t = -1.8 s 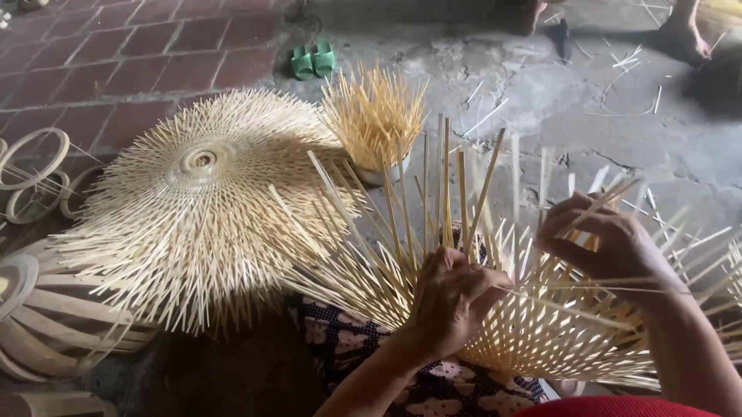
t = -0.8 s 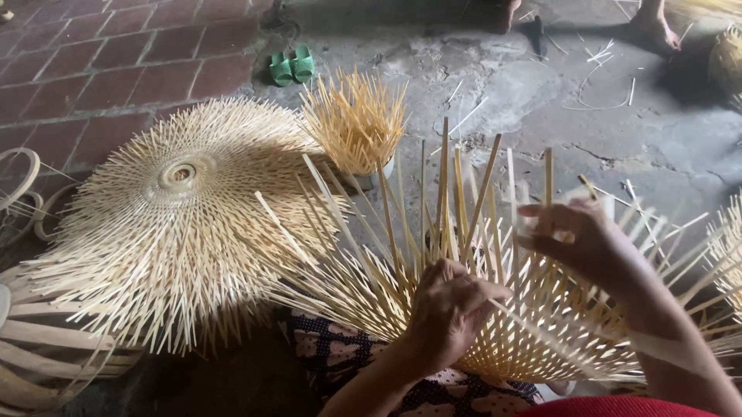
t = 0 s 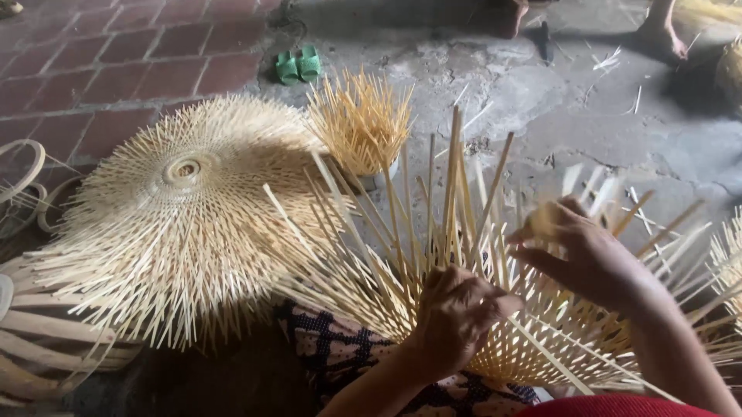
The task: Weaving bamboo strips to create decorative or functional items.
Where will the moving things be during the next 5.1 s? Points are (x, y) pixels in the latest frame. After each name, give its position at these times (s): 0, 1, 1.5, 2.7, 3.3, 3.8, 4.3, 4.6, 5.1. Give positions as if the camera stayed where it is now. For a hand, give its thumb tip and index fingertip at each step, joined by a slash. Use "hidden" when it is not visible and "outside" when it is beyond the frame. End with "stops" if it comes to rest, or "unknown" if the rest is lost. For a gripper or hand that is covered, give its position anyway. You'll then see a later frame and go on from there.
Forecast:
partly woven bamboo basket: (519, 324) (515, 327) (516, 322) (517, 329) (515, 324) (505, 319) (512, 319) (512, 318) (517, 323)
left hand: (500, 303)/(514, 303) (499, 298)/(500, 297) (483, 296)/(475, 271) (499, 303)/(495, 284) (502, 317)/(488, 282) (471, 280)/(463, 254) (479, 280)/(479, 287) (479, 279)/(469, 252) (492, 285)/(498, 292)
right hand: (519, 260)/(526, 249) (517, 247)/(536, 235) (524, 251)/(529, 244) (514, 240)/(506, 225) (517, 227)/(517, 222) (526, 226)/(526, 230) (511, 224)/(515, 223) (509, 229)/(507, 228) (507, 258)/(507, 250)

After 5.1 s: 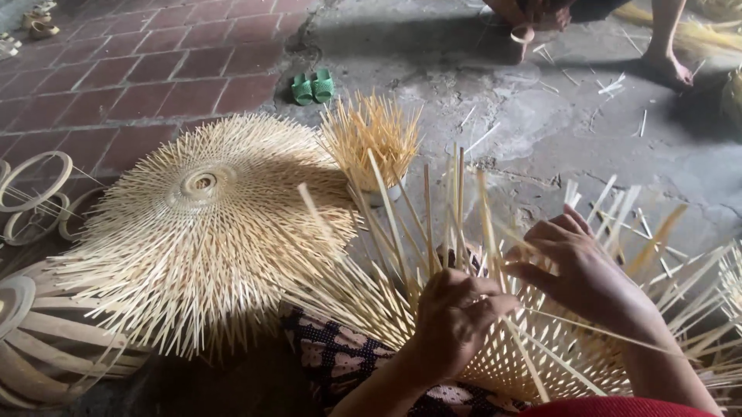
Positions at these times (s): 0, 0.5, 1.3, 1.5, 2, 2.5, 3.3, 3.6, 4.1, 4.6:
partly woven bamboo basket: (524, 338) (524, 335) (523, 335) (505, 325) (508, 326) (521, 319) (519, 323) (518, 324) (518, 329) (520, 333)
left hand: (499, 299)/(505, 306) (507, 302)/(496, 301) (512, 343)/(499, 304) (473, 310)/(462, 284) (465, 298)/(445, 260) (478, 284)/(471, 282) (493, 295)/(489, 271) (494, 295)/(487, 296) (502, 305)/(498, 306) (502, 310)/(507, 318)
right hand: (515, 273)/(515, 265) (518, 258)/(525, 253) (529, 239)/(536, 234) (545, 233)/(546, 236) (544, 235)/(543, 239) (568, 205)/(560, 224) (536, 231)/(541, 233) (533, 235)/(534, 242) (526, 241)/(530, 238) (508, 288)/(509, 270)

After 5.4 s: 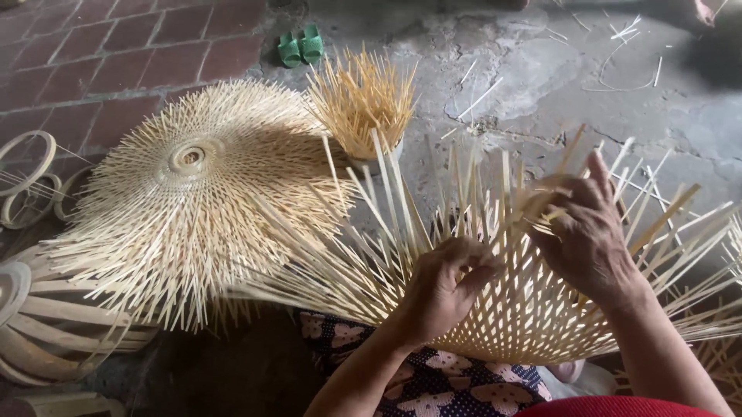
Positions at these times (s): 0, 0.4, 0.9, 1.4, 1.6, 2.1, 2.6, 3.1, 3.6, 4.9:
partly woven bamboo basket: (516, 295) (518, 302) (516, 304) (518, 300) (517, 298) (512, 292) (510, 291) (518, 298) (519, 304) (526, 307)
left hand: (500, 268)/(483, 254) (503, 272)/(506, 279) (500, 270)/(496, 270) (496, 266)/(492, 268) (498, 275)/(499, 267) (466, 255)/(464, 229) (488, 265)/(487, 258) (503, 277)/(499, 279) (505, 277)/(498, 276) (508, 275)/(507, 277)
right hand: (522, 218)/(523, 219) (517, 237)/(517, 223) (515, 241)/(517, 231) (524, 219)/(518, 220) (531, 215)/(521, 216) (538, 207)/(535, 220) (537, 200)/(530, 215) (528, 230)/(530, 219) (527, 237)/(532, 234) (529, 238)/(535, 235)

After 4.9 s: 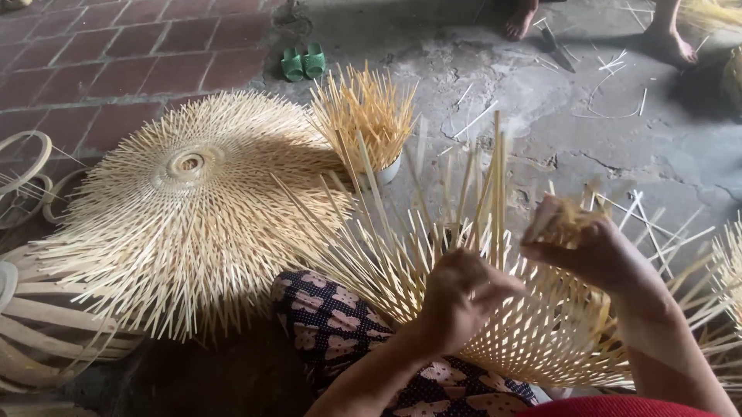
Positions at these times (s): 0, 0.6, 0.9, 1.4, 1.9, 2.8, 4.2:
partly woven bamboo basket: (527, 319) (522, 314) (518, 299) (514, 286) (510, 301) (521, 313) (518, 312)
left hand: (511, 285)/(511, 288) (501, 279)/(488, 262) (472, 259)/(469, 237) (477, 270)/(467, 261) (476, 268)/(467, 259) (492, 276)/(499, 281) (500, 284)/(493, 258)
right hand: (530, 251)/(535, 248) (529, 227)/(528, 233) (545, 210)/(544, 224) (580, 197)/(569, 210) (536, 200)/(535, 208) (531, 233)/(529, 227) (537, 212)/(531, 222)

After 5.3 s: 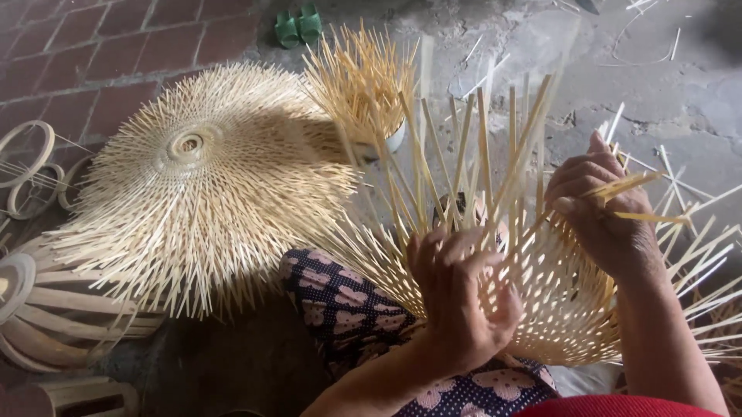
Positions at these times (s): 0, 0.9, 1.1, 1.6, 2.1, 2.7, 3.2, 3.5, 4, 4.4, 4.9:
partly woven bamboo basket: (527, 295) (530, 297) (528, 298) (531, 301) (534, 303) (542, 306) (546, 307) (546, 307) (543, 309) stops
left hand: (502, 276)/(491, 255) (471, 254)/(467, 214) (469, 243)/(461, 194) (482, 263)/(471, 260) (504, 268)/(493, 265) (517, 266)/(516, 272) (528, 280)/(530, 282) (529, 280)/(534, 282) (529, 280)/(531, 284) (522, 272)/(517, 262) (519, 276)/(517, 275)
right hand: (555, 192)/(556, 204) (576, 197)/(575, 210) (577, 194)/(576, 210) (573, 194)/(571, 205) (564, 195)/(557, 186) (576, 231)/(578, 222) (542, 237)/(555, 226) (547, 231)/(553, 211) (527, 246)/(529, 230) (565, 268)/(557, 252) (563, 222)/(562, 218)

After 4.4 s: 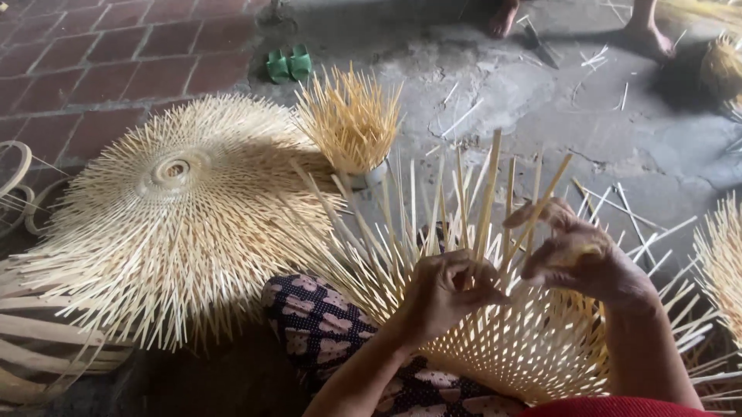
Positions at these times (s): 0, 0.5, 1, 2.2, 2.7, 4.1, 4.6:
partly woven bamboo basket: (516, 330) (518, 329) (530, 330) (532, 333) (533, 334) (514, 314) (518, 314)
left hand: (500, 291)/(495, 282) (497, 294)/(495, 292) (490, 287)/(502, 299) (503, 295)/(504, 296) (506, 294)/(499, 286) (505, 335)/(485, 294) (500, 325)/(491, 297)
right hand: (537, 284)/(529, 269) (534, 245)/(533, 241) (560, 217)/(556, 206) (540, 230)/(562, 220) (546, 223)/(550, 217) (547, 217)/(548, 219) (541, 223)/(543, 218)

